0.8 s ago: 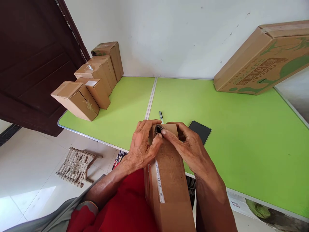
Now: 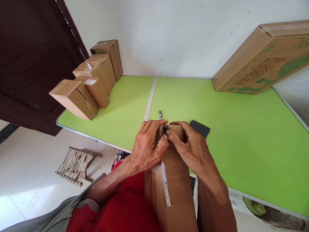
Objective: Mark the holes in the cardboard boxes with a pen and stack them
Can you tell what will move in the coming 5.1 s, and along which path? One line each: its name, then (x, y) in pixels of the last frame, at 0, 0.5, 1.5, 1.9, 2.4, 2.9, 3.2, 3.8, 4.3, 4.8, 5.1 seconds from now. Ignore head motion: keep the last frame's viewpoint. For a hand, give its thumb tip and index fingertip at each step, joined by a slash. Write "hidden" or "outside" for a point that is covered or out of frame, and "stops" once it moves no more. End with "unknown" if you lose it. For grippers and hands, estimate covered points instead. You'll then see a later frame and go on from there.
long cardboard box with a hole: (173, 183) (173, 182) (170, 180) (173, 182) (166, 179) (144, 167) (143, 168) (141, 169) (143, 169) stops
black and clear pen: (161, 116) (161, 116) (161, 116) (161, 116) (161, 116) (161, 116) (161, 116) (161, 116) (155, 121) (167, 112) (146, 120)
left hand: (163, 136)/(170, 124) (164, 134)/(169, 123) (161, 133)/(165, 124) (166, 134)/(171, 123) (154, 131)/(158, 124) (136, 121)/(139, 118) (136, 124)/(138, 122) (135, 126)/(139, 123) (140, 135)/(145, 122) (143, 140)/(146, 122) (146, 141)/(149, 122)
right hand: (167, 130)/(168, 127) (168, 129)/(169, 128) (165, 128)/(165, 128) (167, 130)/(170, 131) (162, 130)/(163, 124) (141, 126)/(144, 120) (143, 133)/(143, 131) (163, 132)/(168, 132) (163, 134)/(167, 135) (166, 123)/(168, 125) (167, 125)/(168, 126)

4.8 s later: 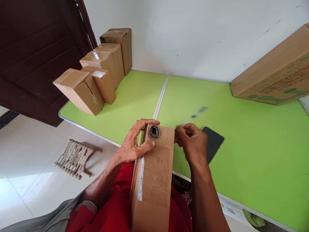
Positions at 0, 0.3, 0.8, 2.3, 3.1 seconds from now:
black and clear pen: (192, 118) hidden hidden (207, 141) (168, 128)
left hand: (155, 145)/(159, 125) (159, 147)/(163, 126) (156, 146)/(161, 125) (154, 138)/(155, 123) (151, 136)/(152, 123)
right hand: (178, 126)/(179, 130) (188, 133)/(188, 133) (182, 136)/(180, 140) (189, 128)/(189, 134) (167, 137)/(161, 131)

